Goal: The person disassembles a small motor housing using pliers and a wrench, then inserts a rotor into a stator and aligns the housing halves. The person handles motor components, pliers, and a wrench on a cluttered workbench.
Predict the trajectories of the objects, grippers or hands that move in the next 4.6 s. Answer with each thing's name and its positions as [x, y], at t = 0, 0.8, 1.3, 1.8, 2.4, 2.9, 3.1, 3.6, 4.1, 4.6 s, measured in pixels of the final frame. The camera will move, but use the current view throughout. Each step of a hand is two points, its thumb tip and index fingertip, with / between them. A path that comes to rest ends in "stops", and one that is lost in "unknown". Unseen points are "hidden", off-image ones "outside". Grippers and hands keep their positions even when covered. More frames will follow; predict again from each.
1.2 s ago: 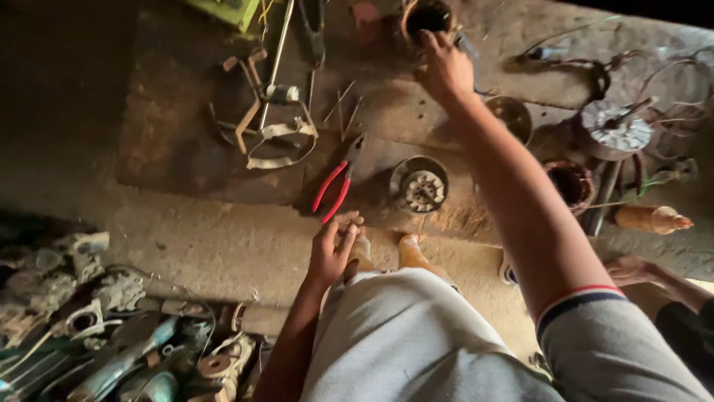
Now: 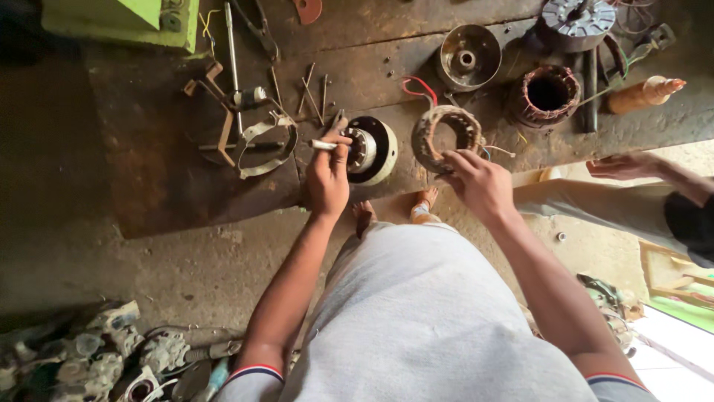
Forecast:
ring-shaped stator with red and blue lead wires: [446, 138] [451, 129] [458, 141] [447, 148] [495, 148] [460, 145] [450, 132] [451, 146] stops
rotor with shaft in cream housing half: [366, 151] [458, 175] [554, 159] [569, 153] [602, 175] [653, 178] [656, 150] [696, 51] [575, 175] [561, 178]
left hand: [343, 146]/[347, 144] [450, 181]/[452, 171] [438, 162]/[434, 143] [441, 175]/[424, 142] [489, 155]/[488, 131] [512, 133]/[501, 111] [453, 183]/[446, 162] [452, 182]/[452, 173] [455, 184]/[455, 173] [453, 185]/[454, 166]
right hand: [443, 176]/[446, 156] [521, 174]/[468, 135] [600, 168]/[558, 124] [627, 160]/[589, 110] [670, 178]/[620, 136] outside/[668, 145] outside/[666, 117] outside/[696, 7] [623, 172]/[576, 145] [611, 177]/[572, 146]

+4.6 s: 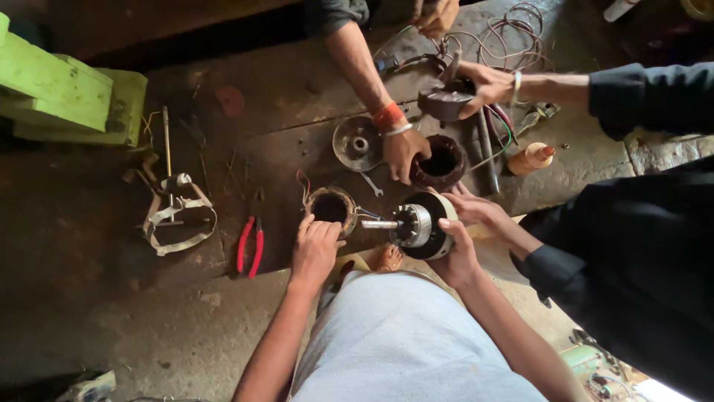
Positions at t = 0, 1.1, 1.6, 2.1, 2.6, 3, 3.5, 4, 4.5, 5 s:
ring-shaped stator with red and blue lead wires: [330, 211] [317, 211] [325, 200] [330, 202] [323, 201] [318, 198] [303, 185] stops
rotor with shaft in cream housing half: [422, 226] [409, 238] [412, 216] [399, 218] [378, 204] [395, 215] [380, 219] [352, 221] [364, 239] [387, 222]
left hand: [343, 241]/[339, 226] [323, 250]/[326, 232] [334, 220]/[325, 209] [315, 202]/[317, 192] [310, 204]/[313, 199] [311, 206]/[308, 201] [351, 228]/[356, 209] [330, 231]/[332, 207] [323, 234]/[332, 226] [322, 211]/[319, 196]
right hand: [444, 223]/[424, 197] [425, 241]/[424, 210] [412, 224]/[440, 187] [400, 223]/[413, 194] [362, 221]/[394, 172] [391, 211]/[415, 186] [400, 213]/[394, 202] [348, 273]/[390, 182] [358, 250]/[386, 209] [370, 262]/[415, 192]

